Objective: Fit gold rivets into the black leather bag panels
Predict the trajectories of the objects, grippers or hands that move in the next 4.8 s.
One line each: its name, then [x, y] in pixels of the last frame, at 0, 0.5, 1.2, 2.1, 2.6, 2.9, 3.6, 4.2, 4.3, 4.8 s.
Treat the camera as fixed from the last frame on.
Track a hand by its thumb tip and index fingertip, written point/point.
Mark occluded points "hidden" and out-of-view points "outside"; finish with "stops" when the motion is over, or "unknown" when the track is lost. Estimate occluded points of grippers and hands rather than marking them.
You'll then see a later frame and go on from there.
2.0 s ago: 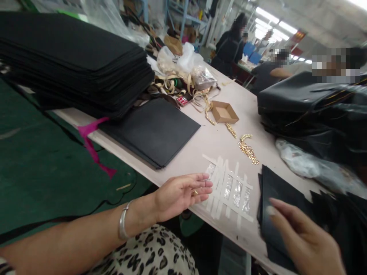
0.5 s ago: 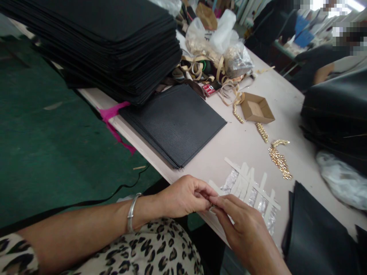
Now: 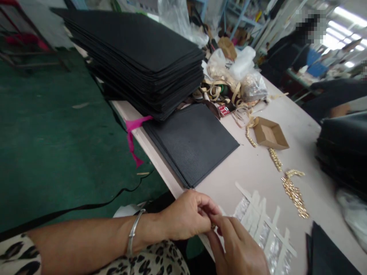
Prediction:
black leather panel: [195, 144] [195, 144] [187, 159] [197, 173] [204, 176] [282, 261] [236, 217] [243, 217] [242, 218] [241, 212]
short strip of gold rivets: [213, 226] [179, 183] hidden hidden hidden hidden hidden hidden hidden hidden
small gold rivet cap: hidden hidden hidden hidden hidden hidden [306, 210] [303, 211] [289, 212] [239, 227]
small gold rivet post: hidden [198, 176] [192, 165] [200, 180] [208, 189] hidden hidden [239, 221] [238, 222] hidden
left hand: [207, 228]/[223, 225] [182, 187]/[187, 177] [168, 175]/[172, 171] [183, 185]/[170, 190] [196, 197]/[205, 196] [215, 227]/[262, 211] [215, 248]/[235, 228] [235, 264]/[238, 233] [234, 262]/[238, 234] [234, 258]/[234, 238]
right hand: [211, 228]/[208, 220] [200, 173]/[198, 171] [199, 169]/[189, 162] [199, 179]/[200, 178] [209, 186]/[214, 188] unknown

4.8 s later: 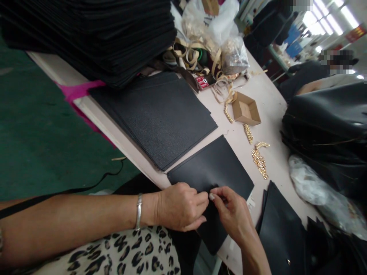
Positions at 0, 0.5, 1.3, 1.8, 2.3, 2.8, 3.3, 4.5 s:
black leather panel: [213, 183] [211, 179] [208, 183] [217, 185] [284, 248] [291, 251] [302, 244] [302, 244]
small gold rivet cap: [210, 196] [210, 191] [210, 192] [215, 193] [296, 264] [303, 268] hidden hidden
left hand: [205, 221]/[206, 205] [203, 217]/[208, 204] [205, 211]/[208, 208] [209, 207]/[210, 202] [265, 228]/[246, 213] [282, 230]/[272, 232] [279, 225]/[276, 237] [169, 158]/[179, 146]
right hand: [214, 193]/[210, 195] [213, 191]/[213, 192] [237, 200]/[241, 196] [240, 200]/[246, 190] outside/[331, 257] outside/[308, 270] outside/[307, 271] [177, 164]/[172, 166]

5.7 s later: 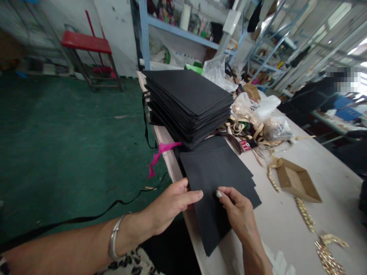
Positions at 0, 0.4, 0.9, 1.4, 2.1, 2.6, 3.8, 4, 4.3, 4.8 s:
black leather panel: [217, 191] [216, 189] [216, 196] [259, 255] [242, 257] [249, 260] [256, 263] [254, 261] [255, 264] [242, 246]
small gold rivet cap: hidden hidden hidden hidden hidden outside outside outside outside [256, 272]
small gold rivet post: [218, 192] [222, 196] [228, 211] hidden hidden hidden hidden hidden hidden hidden
left hand: [206, 194]/[208, 186] [212, 193]/[215, 196] [222, 213]/[226, 212] outside outside outside outside outside outside outside
right hand: [219, 192]/[217, 192] [223, 196]/[221, 195] [229, 208]/[231, 207] unknown

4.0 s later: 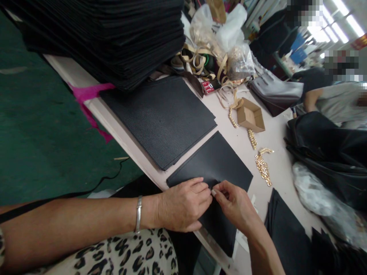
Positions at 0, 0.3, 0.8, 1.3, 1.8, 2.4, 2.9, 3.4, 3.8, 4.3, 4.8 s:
black leather panel: [213, 182] [213, 181] [210, 176] [241, 215] [294, 271] [290, 269] [286, 261] [287, 258] [289, 261] outside outside
stack of riveted black leather panels: [288, 241] [288, 241] [288, 241] [288, 241] [288, 241] [288, 241] [285, 265] [285, 261] [286, 261] outside outside
small gold rivet cap: [213, 192] [212, 191] [212, 188] [240, 224] outside outside [287, 271] [283, 267] [287, 268] outside outside
left hand: [202, 224]/[212, 200] [203, 223]/[212, 201] [199, 204]/[214, 201] [237, 248]/[258, 258] [289, 247]/[274, 225] [294, 255]/[278, 230] [312, 260]/[293, 249] [296, 246]/[286, 228] [313, 249]/[297, 235] outside/[338, 260] outside/[352, 268]
right hand: [215, 191]/[214, 195] [214, 190]/[215, 194] [221, 185]/[222, 184] [264, 235]/[271, 219] outside outside outside outside [309, 271]/outside outside outside

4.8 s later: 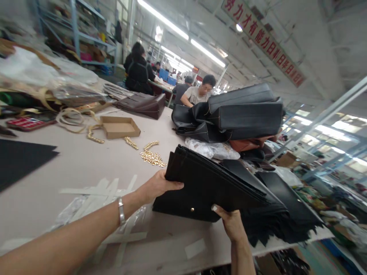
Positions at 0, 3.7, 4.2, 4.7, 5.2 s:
strip of gold rivets: [93, 137] [93, 137] [92, 139] [91, 156] [69, 188]

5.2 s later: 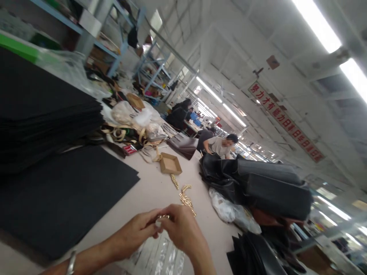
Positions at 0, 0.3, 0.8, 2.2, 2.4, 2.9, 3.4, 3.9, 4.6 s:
black leather panel: [72, 195] [72, 195] [72, 195] [72, 195] [72, 195] [72, 195] [66, 206] [70, 222] [66, 229]
strip of gold rivets: [162, 218] [139, 230] [105, 228] [75, 244] [69, 243] outside hidden outside outside
small gold rivet post: hidden hidden hidden hidden hidden [115, 217] [78, 200] [92, 223] [71, 228]
left hand: [165, 225]/[172, 221] [155, 229]/[159, 228] [135, 234]/[141, 232] [120, 252]/[130, 250] [115, 253]/[125, 251] [78, 226]/[84, 225] outside [48, 238]/[27, 253] [42, 243]/[32, 255]
right hand: [165, 221]/[157, 220] [153, 224]/[152, 218] [139, 238]/[135, 225] [126, 250]/[114, 236] [123, 249]/[114, 241] [114, 222]/[117, 216] [86, 197]/[78, 199] [94, 222]/[96, 220] [67, 226]/[70, 228]

